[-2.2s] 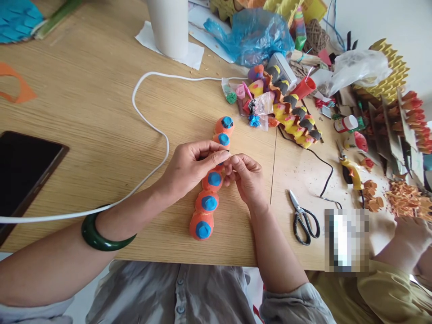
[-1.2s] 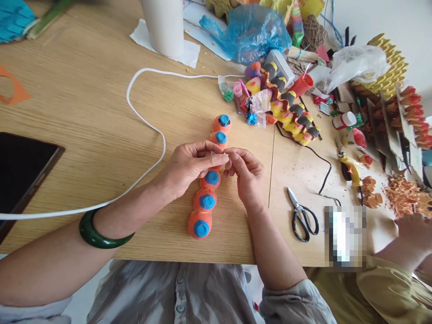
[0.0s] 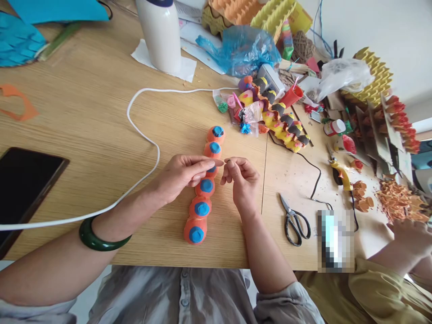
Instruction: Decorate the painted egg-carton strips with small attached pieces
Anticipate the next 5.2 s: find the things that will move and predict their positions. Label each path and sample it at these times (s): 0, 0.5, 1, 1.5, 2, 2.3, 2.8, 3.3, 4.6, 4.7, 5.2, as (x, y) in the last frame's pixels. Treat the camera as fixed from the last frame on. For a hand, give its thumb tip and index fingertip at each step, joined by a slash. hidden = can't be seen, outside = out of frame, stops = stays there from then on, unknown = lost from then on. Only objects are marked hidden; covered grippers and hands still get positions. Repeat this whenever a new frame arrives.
right hand: (228, 161)/(226, 164) (226, 165)/(224, 167) (229, 163)/(224, 162) (230, 161)/(226, 163) (229, 159)/(224, 167) (224, 165)/(220, 170) (222, 167)/(220, 173) (221, 167)/(220, 174) (220, 169)/(220, 176) (220, 169)/(220, 176) (229, 168)/(224, 175)

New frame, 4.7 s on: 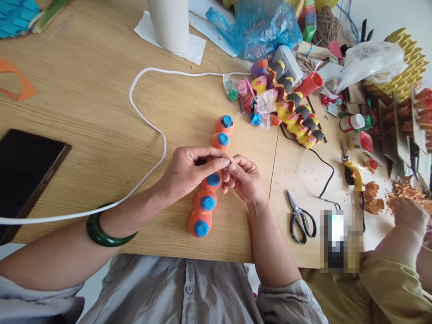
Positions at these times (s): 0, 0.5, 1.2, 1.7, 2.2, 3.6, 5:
left hand: (230, 158)/(230, 160) (227, 157)/(228, 158) (233, 161)/(232, 163) (226, 152)/(228, 152) (227, 155)/(230, 153) (219, 150)/(224, 149) (216, 144)/(219, 130)
right hand: (230, 163)/(228, 171) (240, 162)/(233, 170) (234, 163)/(228, 171) (241, 152)/(232, 159) (239, 157)/(234, 153) (241, 150)/(238, 169) (239, 151)/(232, 165)

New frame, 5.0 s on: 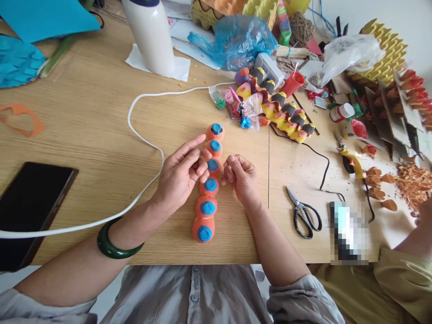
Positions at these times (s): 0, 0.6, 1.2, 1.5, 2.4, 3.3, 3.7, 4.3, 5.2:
left hand: (206, 151)/(208, 138) (209, 151)/(214, 151) (222, 167)/(224, 167) (220, 165)/(222, 160) (215, 161)/(219, 154) (222, 161)/(222, 160) (219, 162)/(221, 164) stops
right hand: (228, 154)/(226, 168) (227, 155)/(225, 171) (226, 156)/(224, 177) (224, 158)/(222, 171) (227, 154)/(223, 168) (221, 159)/(222, 170) (225, 156)/(219, 171) (221, 160)/(222, 171) (221, 160)/(221, 170)

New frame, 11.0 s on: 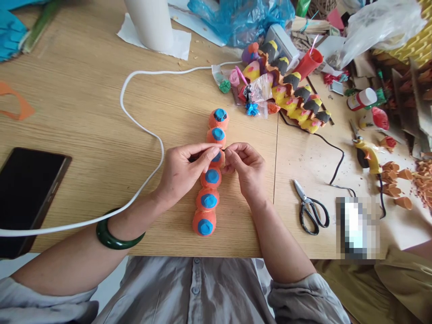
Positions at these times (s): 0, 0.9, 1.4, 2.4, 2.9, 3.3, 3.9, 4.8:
tiny black clay piece: (222, 149) (221, 151) (230, 143) (225, 134) (225, 135) (225, 134) (229, 136) (229, 136)
left hand: (219, 149)/(222, 152) (220, 150)/(221, 153) (208, 138)/(215, 134) (210, 147)/(214, 128) stops
right hand: (224, 147)/(227, 153) (221, 148)/(224, 154) (231, 138)/(233, 145) (226, 134)/(227, 138) (224, 132)/(227, 137) (223, 131)/(225, 134) (232, 148)/(225, 136) (236, 153)/(227, 137)

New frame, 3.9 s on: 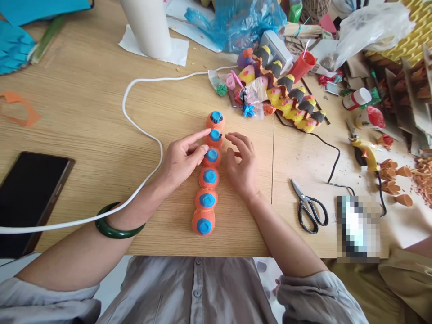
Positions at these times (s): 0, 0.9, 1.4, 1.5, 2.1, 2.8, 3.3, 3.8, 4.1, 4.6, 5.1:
orange egg-carton strip with blue dots: (210, 173) (210, 173) (210, 172) (209, 173) (202, 177) (210, 175) stops
small black clay lump: hidden hidden hidden hidden hidden hidden (202, 153) (201, 169) (219, 160) (217, 154) (217, 156)
left hand: (208, 148)/(212, 130) (211, 148)/(211, 130) (211, 146)/(210, 128) (211, 146)/(211, 128) (206, 143)/(207, 130) (207, 143)/(211, 131) (189, 118)/(221, 128) (191, 123)/(230, 128) (220, 150)/(221, 139) (219, 146)/(220, 154) (218, 147)/(217, 156)
right hand: (229, 148)/(222, 137) (233, 153)/(223, 137) (229, 156)/(219, 148) (226, 159)/(215, 151) (216, 166)/(204, 153) (226, 162)/(211, 156) (232, 157)/(224, 150) (203, 172)/(202, 165) (218, 160)/(216, 157) (221, 158)/(218, 156) (218, 159)/(215, 155)

